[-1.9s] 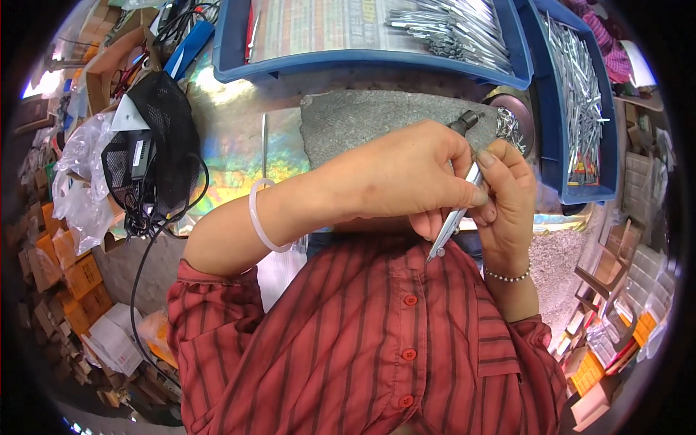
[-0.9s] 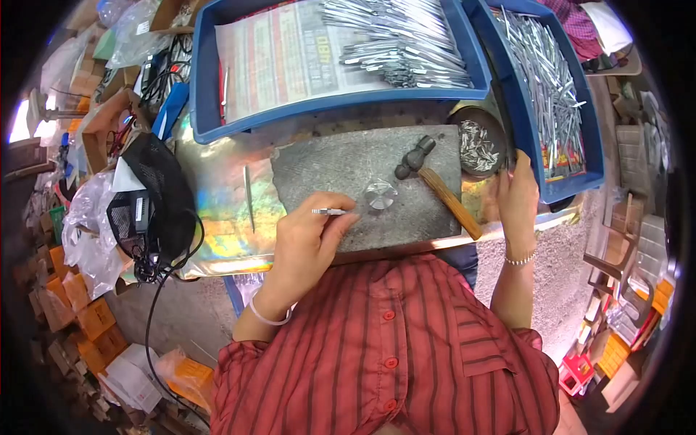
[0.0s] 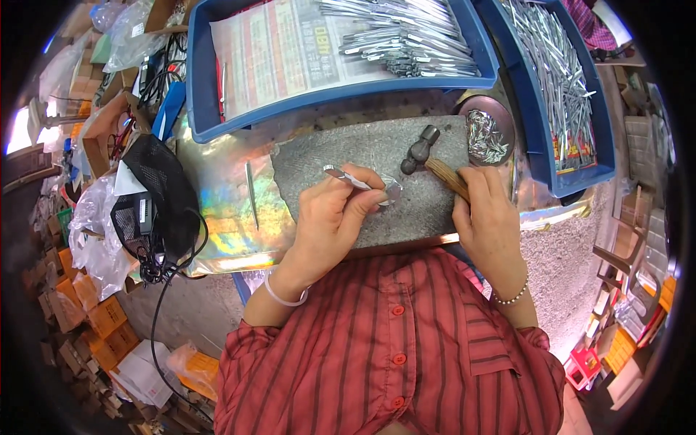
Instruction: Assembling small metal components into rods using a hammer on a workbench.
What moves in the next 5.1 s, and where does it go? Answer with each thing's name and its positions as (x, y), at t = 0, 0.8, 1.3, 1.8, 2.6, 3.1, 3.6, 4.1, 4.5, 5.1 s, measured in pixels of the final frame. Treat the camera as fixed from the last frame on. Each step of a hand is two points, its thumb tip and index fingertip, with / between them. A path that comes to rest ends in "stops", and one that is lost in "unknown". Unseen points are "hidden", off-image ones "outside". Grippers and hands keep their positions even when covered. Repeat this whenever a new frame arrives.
ball-peen hammer with wooden handle: (437, 170) (470, 252) (460, 262) (544, 258) (443, 161) stops
slim silver metal rod: (355, 183) (404, 208) (405, 207) (397, 207) (315, 210) (425, 230) (416, 229) (414, 226) (395, 239) (412, 229)
silver metal rod with pointed tip: (514, 183) (514, 183) (514, 183) (516, 177) (518, 170) (459, 257) (428, 228) (428, 224) (405, 236) (423, 228)
left hand: (375, 192)/(377, 191) (381, 207)/(393, 199) (386, 203)/(397, 198) (383, 209)/(392, 204) (339, 219)/(347, 198) (409, 242)/(421, 234) (403, 249)/(405, 239) (409, 246)/(403, 238) (414, 211)/(405, 218) (435, 199)/(416, 206)
right hand: (465, 199)/(467, 173) (484, 282)/(487, 230) (484, 284)/(482, 238) (517, 284)/(526, 245) (516, 176)/(527, 157) (463, 244)/(461, 235) (418, 239)/(418, 224) (409, 238)/(421, 221) (413, 180)/(424, 188) (432, 158)/(441, 174)

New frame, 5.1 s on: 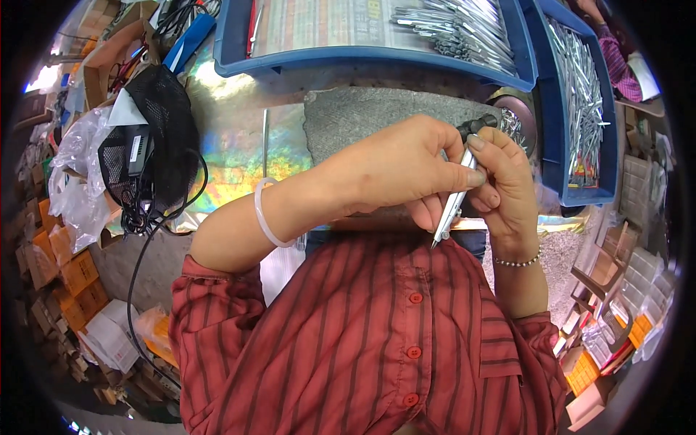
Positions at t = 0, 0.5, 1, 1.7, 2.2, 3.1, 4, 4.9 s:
slim silver metal rod: (451, 202) (456, 226) (441, 174) (427, 205) (378, 201) (413, 174) (414, 193) (404, 220)
silver metal rod with pointed tip: (458, 204) (464, 219) (537, 197) (530, 181) stops
left hand: (482, 176)/(457, 181) (486, 207)/(463, 205) (440, 175)/(431, 169) (403, 221)/(396, 215) (382, 213)/(381, 208) (421, 205)/(409, 178) (411, 214)/(418, 207) (402, 227)/(414, 219)
right hand: (478, 138)/(484, 156) (498, 165)/(497, 180) (547, 175)/(553, 169) (432, 200)/(431, 194) (381, 172)/(388, 174) (423, 149)/(407, 158) (412, 175)/(415, 174) (404, 189)/(407, 186)

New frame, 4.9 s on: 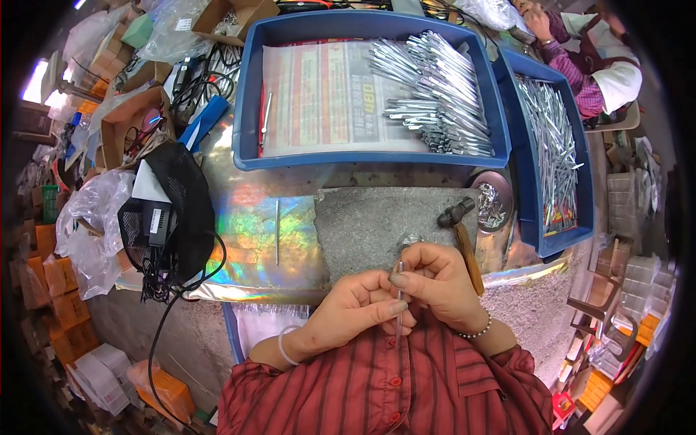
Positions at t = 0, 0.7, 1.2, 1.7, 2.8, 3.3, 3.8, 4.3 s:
slim silver metal rod: (399, 301) (401, 303) (330, 275) (264, 209) (283, 228) (289, 225) stops
left hand: (398, 304)/(407, 297) (396, 301)/(402, 293) (299, 258)/(309, 254) (265, 221)/(263, 207) (281, 255)/(270, 239) (290, 272)/(280, 258) (284, 243)/(276, 230) (370, 85)/(371, 78)
right hand: (398, 277)/(400, 274) (403, 274)/(403, 272) (371, 302)/(362, 280) (437, 268)/(434, 260) (409, 278)/(405, 270) (411, 277)/(408, 270) (465, 251)/(474, 222) (467, 254)/(476, 224)

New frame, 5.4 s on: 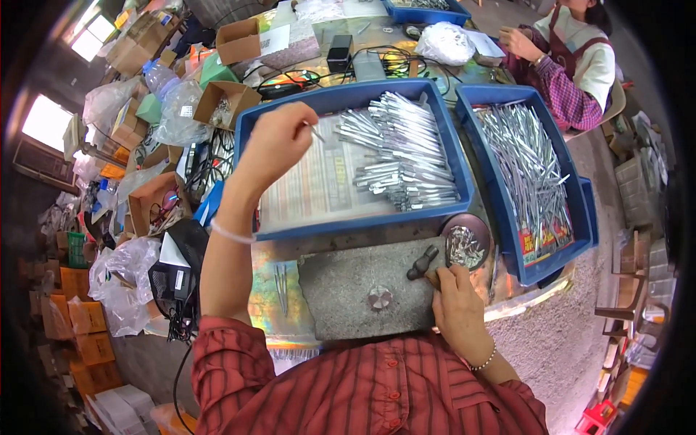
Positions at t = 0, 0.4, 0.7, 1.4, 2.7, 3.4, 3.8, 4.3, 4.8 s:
ball-peen hammer with wooden handle: (431, 274) (484, 258) (484, 245) (479, 234) (427, 286) (425, 288) (426, 291) (423, 287) (442, 284)
slim silver metal rod: (315, 133) (333, 302) (333, 307) (334, 318) (359, 301) (358, 299) (353, 306) (347, 304) (320, 296)
left hand: (306, 138)/(311, 131) (325, 306)/(327, 300) (339, 320)/(342, 315) (350, 314)/(352, 306) (367, 305)/(377, 302) (365, 301)/(380, 301) (365, 304)/(378, 304) (355, 304)/(365, 303) (329, 301)/(334, 296)
right hand: (439, 297)/(441, 273) (482, 271)/(485, 264) (484, 256)/(489, 243) (478, 244)/(485, 246) (404, 307)/(408, 303) (389, 306)/(397, 301) (392, 311)/(399, 303) (398, 314)/(404, 288) (427, 301)/(426, 284)

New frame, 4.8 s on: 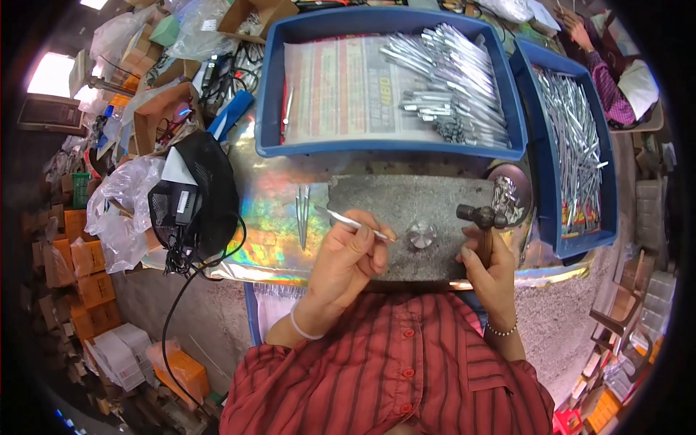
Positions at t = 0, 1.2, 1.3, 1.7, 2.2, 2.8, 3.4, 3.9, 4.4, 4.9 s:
ball-peen hammer with wooden handle: (484, 233) (476, 237) (476, 238) (475, 238) (449, 282) (482, 294) (465, 304) hidden (479, 226) (478, 227)
slim silver metal rod: (355, 224) (382, 232) (382, 235) (385, 236) (407, 243) (434, 251) (434, 250) (436, 250) (353, 215) (368, 209)
left hand: (365, 230)/(371, 226) (407, 238)/(410, 240) (407, 239)/(410, 240) (409, 241)/(412, 239) (417, 257)/(423, 249) (414, 249)/(427, 245) (414, 246)/(429, 243) (418, 248)/(431, 245) (376, 229)/(391, 228) (386, 222)/(395, 206)
right hand: (467, 248)/(468, 230) (456, 255)/(459, 239) (456, 254)/(459, 239) (455, 255)/(459, 238) (435, 287)/(443, 267) (490, 321)/(500, 272) (483, 322)/(489, 284) (502, 342)/(503, 311) (492, 256)/(498, 227) (530, 229)/(541, 217)

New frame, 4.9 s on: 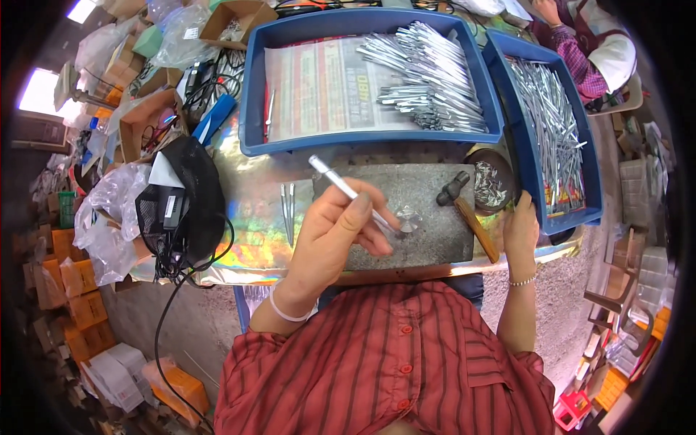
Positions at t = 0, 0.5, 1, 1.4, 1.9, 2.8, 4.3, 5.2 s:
silver metal rod with pointed tip: (511, 212) (484, 262) (429, 241) (433, 241) (439, 245) (429, 246) (462, 260) (517, 223)
slim silver metal rod: (351, 194) (408, 246) (416, 246) (421, 249) (425, 251) (423, 244) (458, 264) (407, 210)
left hand: (369, 204)/(377, 190) (406, 247)/(415, 240) (409, 261)/(412, 248) (409, 267)/(412, 253) (418, 268)/(418, 256) (436, 244)/(426, 235) (480, 264)/(463, 253) (422, 224)/(415, 215)
right hand: (514, 211)/(523, 198) (485, 259)/(485, 244) (425, 249)/(426, 239) (424, 250)/(429, 239) (429, 252)/(436, 244) (431, 199)/(438, 208) (485, 217)/(484, 224) (524, 210)/(529, 201)

